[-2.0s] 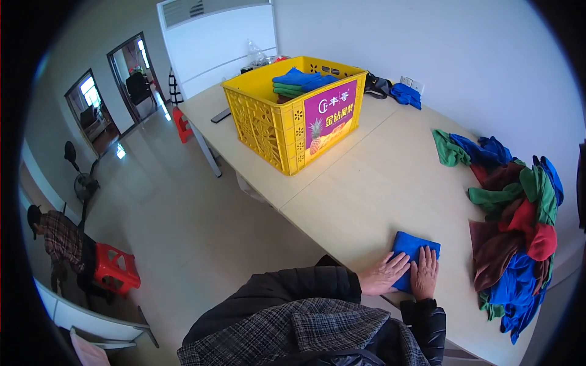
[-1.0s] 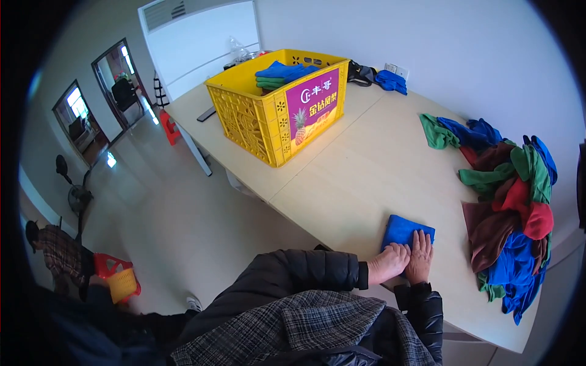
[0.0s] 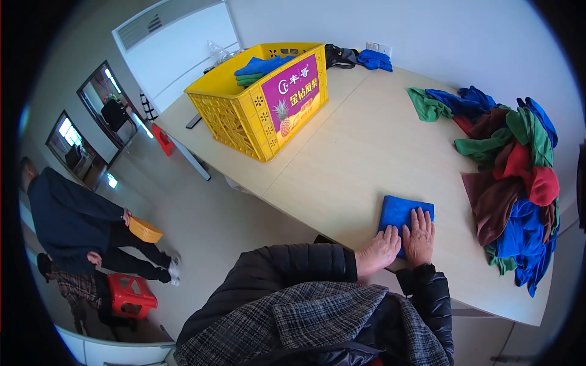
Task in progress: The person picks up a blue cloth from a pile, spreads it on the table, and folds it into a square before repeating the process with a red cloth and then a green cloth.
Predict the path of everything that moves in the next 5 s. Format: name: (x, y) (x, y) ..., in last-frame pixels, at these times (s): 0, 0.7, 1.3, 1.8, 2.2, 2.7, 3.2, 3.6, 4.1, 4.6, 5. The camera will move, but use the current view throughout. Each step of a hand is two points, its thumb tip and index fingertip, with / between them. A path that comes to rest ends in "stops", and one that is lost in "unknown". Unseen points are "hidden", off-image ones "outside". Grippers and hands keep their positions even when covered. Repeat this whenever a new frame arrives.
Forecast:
left hand: (390, 249)/(395, 234) (371, 234)/(382, 219) (379, 260)/(392, 242) (385, 254)/(396, 243) (387, 246)/(395, 234) (398, 228)/(401, 210) (393, 249)/(400, 243) (389, 247)/(394, 240) (385, 245)/(390, 235) (383, 242)/(383, 238) (383, 243)/(383, 239)

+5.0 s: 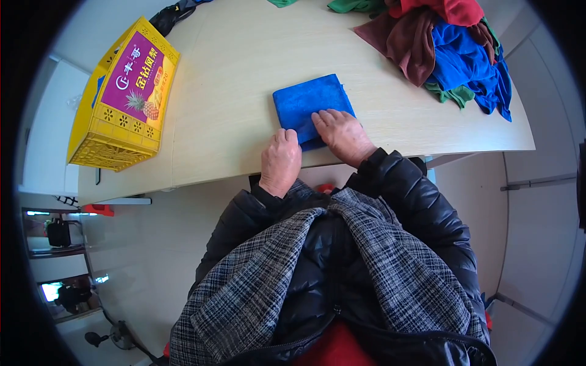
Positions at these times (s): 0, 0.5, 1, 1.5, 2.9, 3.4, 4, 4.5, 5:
folded blue cloth: (314, 112) (315, 113) (315, 115) (313, 116) hidden (312, 120) (312, 118) (311, 115) (214, 93)
left hand: (295, 144)/(290, 140) (296, 146)/(294, 138) (289, 155)/(292, 146) (307, 139)/(299, 117) (278, 313)/(338, 283) (313, 113)/(311, 90) (324, 148)/(316, 113) (318, 154)/(323, 124) (237, 102)/(222, 87)
right hand: (326, 134)/(318, 118) (343, 135)/(337, 115) (351, 142)/(339, 120) (317, 121)/(322, 96) unknown

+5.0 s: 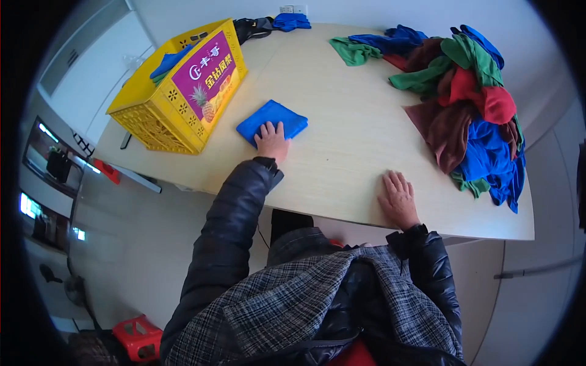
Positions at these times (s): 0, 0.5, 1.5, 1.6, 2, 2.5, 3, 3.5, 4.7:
folded blue cloth: (272, 124) (258, 118) stops
red cloth: (497, 104) (497, 104) (501, 103) (499, 103) (494, 107) (365, 173) (375, 183) (349, 147) (362, 156)
left hand: (291, 141)/(281, 122) (272, 126)/(262, 116) (310, 185)/(309, 171) (310, 184)/(308, 170) (310, 184)/(308, 171) (319, 172)/(314, 157) (371, 145)/(373, 119) (366, 89)/(370, 82) (286, 165)/(292, 162)
right hand: (381, 198)/(386, 177) (375, 198)/(381, 175) (486, 110)/(496, 108) (486, 110)/(496, 108) (492, 108)/(493, 106) (409, 132)/(399, 130) (399, 150)/(386, 146) (391, 163)/(388, 155) (408, 207)/(407, 201)

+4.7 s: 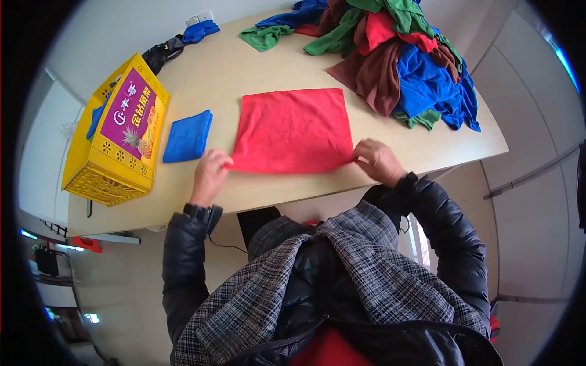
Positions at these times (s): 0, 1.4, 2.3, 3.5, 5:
red cloth: (293, 131) (285, 151) (283, 149) (294, 149) (287, 150)
left hand: (225, 169)/(228, 164) (268, 137)/(261, 116) (249, 180)/(240, 159) (316, 125)/(314, 108) (271, 183)/(266, 159)
right hand: (358, 161)/(355, 156) (313, 126)/(319, 104) (303, 177)/(304, 151) (293, 194)/(288, 167) (312, 183)/(310, 157)

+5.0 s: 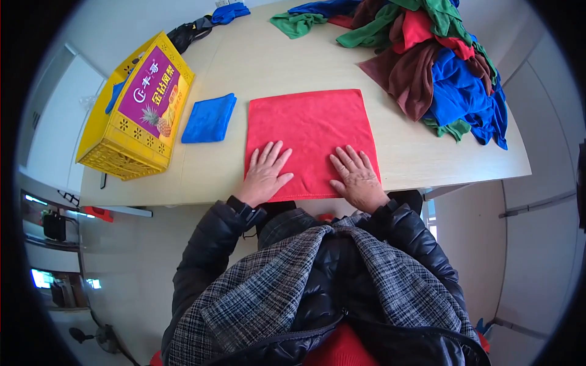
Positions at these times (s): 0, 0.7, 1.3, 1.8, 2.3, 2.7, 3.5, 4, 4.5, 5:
red cloth: (311, 144) (306, 153) (306, 131) (306, 128) (307, 139) (313, 149) stops
left hand: (291, 176)/(288, 150) (249, 200)/(249, 196) (257, 117)/(252, 117) (254, 121)/(250, 114) (253, 159)/(245, 142) (252, 170)/(243, 154) (311, 187)/(306, 159) (305, 163)/(300, 137) (265, 160)/(252, 142) (261, 155)/(254, 150)
right hand: (333, 181)/(334, 154) (376, 193)/(367, 181) (354, 107)/(357, 110) (360, 115)/(364, 110) (368, 147)/(371, 133) (379, 160)/(381, 147) (327, 164)/(332, 140) (316, 156)/(323, 132) (337, 148)/(346, 124) unknown

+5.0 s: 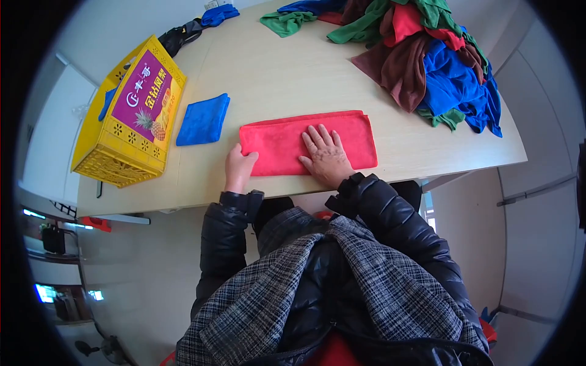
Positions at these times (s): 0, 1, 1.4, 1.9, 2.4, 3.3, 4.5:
red cloth: (307, 144) (329, 144) (341, 141) (334, 144) (336, 143) (341, 149) (326, 147)
left hand: (257, 153)/(250, 149) (318, 109)/(319, 107) (353, 130)/(347, 133) (317, 149)/(317, 133) (323, 168)/(319, 133) (308, 175)/(313, 165) (301, 183)/(303, 176)

